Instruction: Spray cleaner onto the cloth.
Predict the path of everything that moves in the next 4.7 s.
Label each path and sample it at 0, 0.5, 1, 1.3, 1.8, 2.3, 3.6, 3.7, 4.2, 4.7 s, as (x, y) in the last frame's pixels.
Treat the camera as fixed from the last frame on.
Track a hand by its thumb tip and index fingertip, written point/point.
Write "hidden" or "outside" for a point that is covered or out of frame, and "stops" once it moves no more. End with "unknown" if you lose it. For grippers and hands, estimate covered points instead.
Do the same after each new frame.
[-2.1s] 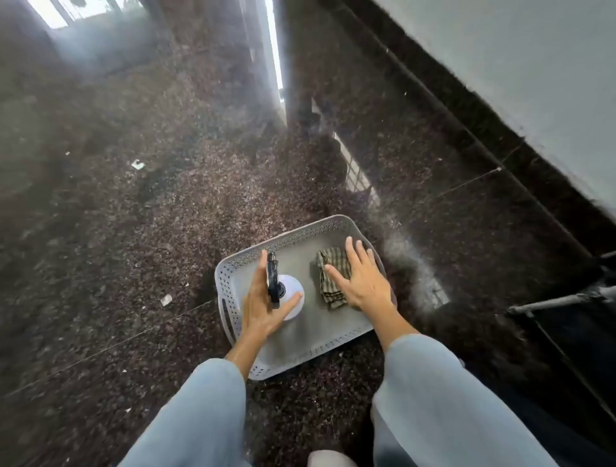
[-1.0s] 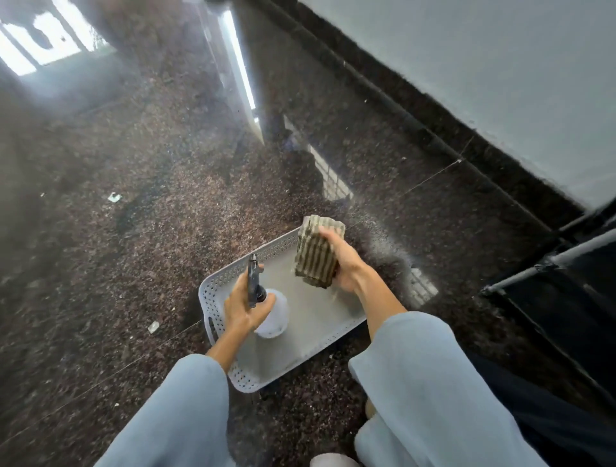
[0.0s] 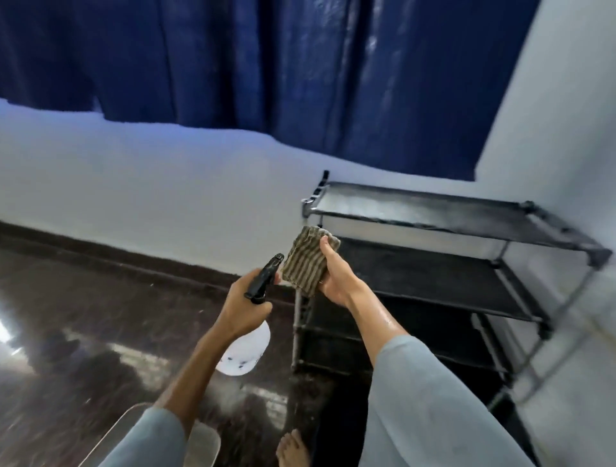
white spray bottle with black trigger: (246, 335) (359, 304) (378, 305) (367, 309) (367, 319) (373, 322) (340, 314) (339, 315) (344, 316) (345, 318)
folded brown checked cloth: (309, 260) (422, 231) (434, 238) (438, 237) (435, 238) (430, 239) (411, 268) (412, 269) (408, 270) (413, 262)
left hand: (260, 307)/(277, 285) (381, 270)/(394, 263) (405, 284)/(424, 269) (396, 286)/(410, 271) (404, 262)/(401, 275) (399, 274)/(406, 281) (367, 266)/(372, 271) (366, 265)/(371, 270) (375, 268)/(378, 274) (377, 274)/(379, 280)
right hand: (321, 238)/(300, 248) (436, 208)/(404, 219) (443, 218)/(412, 228) (453, 217)/(421, 226) (451, 217)/(422, 224) (447, 220)/(417, 226) (430, 239)/(396, 258) (407, 251)/(396, 258) (413, 252)/(409, 259) (409, 265)/(411, 248)

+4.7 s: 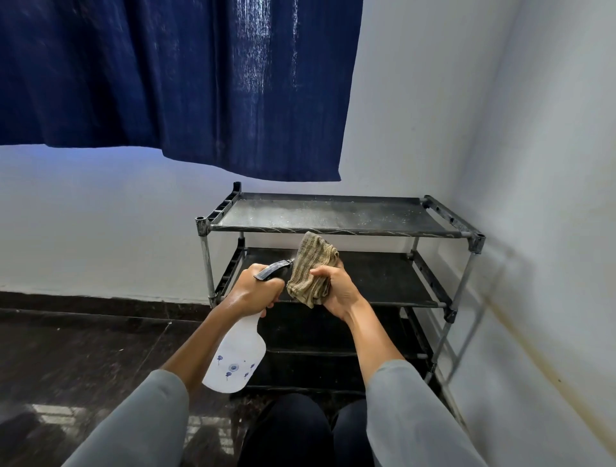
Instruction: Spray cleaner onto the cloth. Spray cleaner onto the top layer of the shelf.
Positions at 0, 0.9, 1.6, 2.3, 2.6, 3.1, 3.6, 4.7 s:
white spray bottle with black trigger: (240, 341) (235, 349) (211, 283) (260, 269) (289, 269) (324, 260) (335, 268) (364, 243)
folded brown checked cloth: (313, 270) (313, 268) (367, 216) (401, 204) (417, 205) (438, 207) (450, 207) (468, 203)
left hand: (275, 287)/(274, 294) (273, 297)/(272, 303) (232, 233)/(237, 235) (283, 228)/(286, 231) (313, 228)/(316, 230) (340, 218)/(342, 217) (358, 230)/(361, 229) (385, 210)/(392, 204)
right hand: (310, 273)/(314, 255) (319, 258)/(302, 258) (374, 201)/(360, 201) (411, 190)/(397, 190) (426, 190)/(410, 191) (447, 192)/(431, 193) (459, 192)/(443, 192) (478, 188)/(465, 185)

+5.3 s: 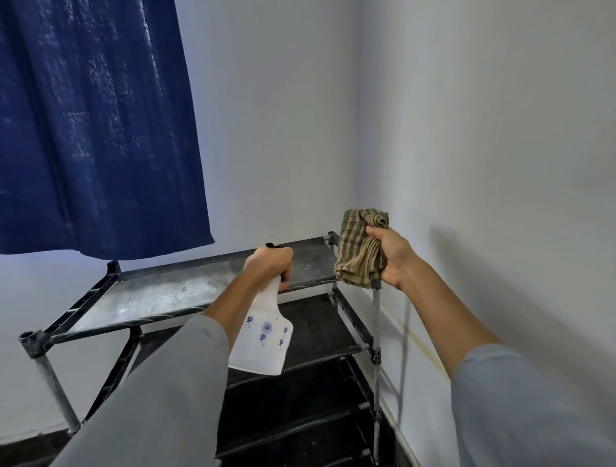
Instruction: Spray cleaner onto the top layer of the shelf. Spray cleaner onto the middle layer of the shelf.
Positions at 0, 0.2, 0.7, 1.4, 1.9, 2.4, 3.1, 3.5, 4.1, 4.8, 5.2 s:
white spray bottle with black trigger: (264, 323) (248, 339) (155, 438) outside outside outside outside (189, 449) (234, 423) (274, 415) (218, 456)
folded brown checked cloth: (361, 248) (353, 254) (292, 325) (234, 372) (247, 362) (262, 359) (296, 350) (316, 352) (337, 352) (355, 349) (331, 372)
left hand: (285, 271)/(288, 268) (271, 279)/(275, 281) (176, 371)/(192, 359) (118, 393)/(117, 419) (111, 398)/(110, 413) (132, 381)/(134, 395) (198, 378)/(196, 395) (226, 362)/(225, 379) (266, 349)/(263, 360) (300, 347)/(300, 353) (252, 377)/(255, 385)
right hand: (365, 232)/(352, 230) (357, 238)/(344, 238) (294, 292)/(279, 303) (230, 340)/(228, 348) (244, 331)/(240, 340) (263, 327)/(256, 337) (298, 318)/(293, 324) (318, 320)/(312, 327) (341, 320)/(332, 325) (360, 319)/(351, 324) (336, 339)/(326, 347)

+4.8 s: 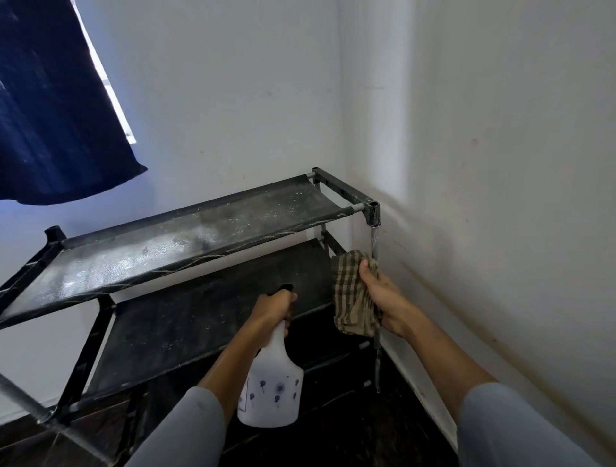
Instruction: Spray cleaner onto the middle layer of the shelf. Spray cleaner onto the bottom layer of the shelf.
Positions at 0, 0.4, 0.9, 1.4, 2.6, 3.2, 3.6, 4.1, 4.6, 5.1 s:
white spray bottle with black trigger: (272, 372) (216, 422) outside outside outside (264, 450) (287, 432) outside outside outside
folded brown checked cloth: (354, 294) (330, 320) (269, 393) (268, 404) (312, 396) (339, 390) (354, 395) (315, 430) (271, 459) (298, 456)
left hand: (294, 298)/(294, 305) (243, 337)/(247, 345) (141, 433)/(156, 449) (152, 418)/(157, 441) (225, 389)/(223, 399) (296, 371)/(297, 384) (314, 352)/(315, 366) (257, 423)/(253, 443) outside (211, 462)/outside
right hand: (358, 261)/(347, 268) (333, 286)/(322, 294) (260, 358)/(263, 361) (257, 370)/(257, 375) (306, 359)/(303, 363) (340, 353)/(339, 356) (353, 359)/(348, 361) (316, 397)/(308, 401) (267, 420)/(268, 426) (297, 418)/(297, 424)

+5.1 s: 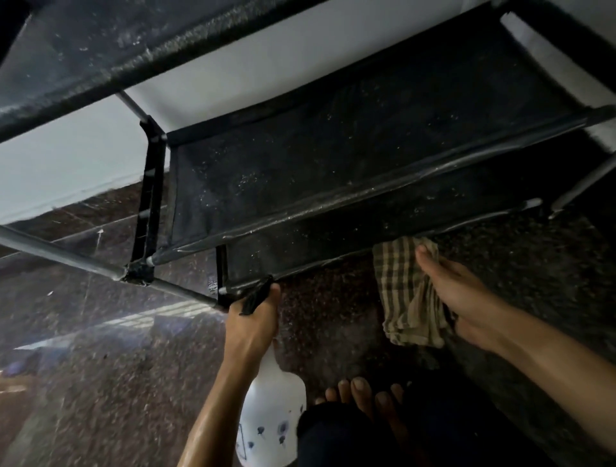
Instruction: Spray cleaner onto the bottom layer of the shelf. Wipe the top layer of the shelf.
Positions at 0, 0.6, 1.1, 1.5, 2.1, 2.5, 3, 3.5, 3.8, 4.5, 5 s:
white spray bottle with black trigger: (269, 393) (319, 361) (370, 337) (412, 311) (439, 310) (527, 356) hidden hidden hidden hidden hidden
folded brown checked cloth: (409, 292) (463, 292) (505, 298) (538, 307) (553, 302) (615, 256) hidden hidden hidden hidden hidden
left hand: (277, 285)/(280, 306) (344, 265)/(344, 282) (414, 243)/(414, 260) (472, 226)/(471, 235) (518, 235)/(505, 252) outside unknown
right hand: (414, 243)/(404, 251) (474, 247)/(456, 245) (528, 253)/(501, 254) (574, 269)/(538, 270) (594, 260)/(550, 260) outside unknown

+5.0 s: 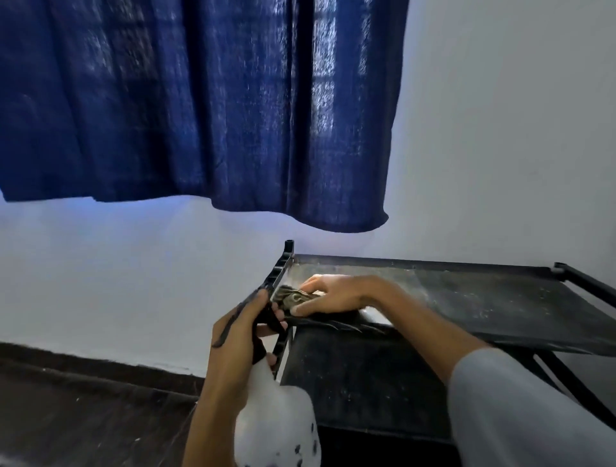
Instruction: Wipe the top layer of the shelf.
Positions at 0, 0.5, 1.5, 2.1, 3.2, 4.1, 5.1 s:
white spray bottle with black trigger: (270, 404) (287, 387) (290, 387) (291, 395) (285, 381) (292, 391) (294, 404)
folded brown checked cloth: (306, 302) (305, 289) (315, 289) (354, 299) (305, 264) (320, 269) (367, 308)
left hand: (265, 289)/(282, 311) (277, 291)/(292, 308) (281, 294)/(292, 310) (280, 293)/(296, 312) (286, 294)/(296, 305) (289, 296)/(302, 312) (288, 299)/(300, 312)
right hand: (288, 309)/(292, 310) (302, 287)/(289, 283) (303, 288)/(292, 279) (342, 300)/(326, 288) (307, 257)/(294, 252) (324, 265)/(309, 264) (371, 309)/(358, 311)

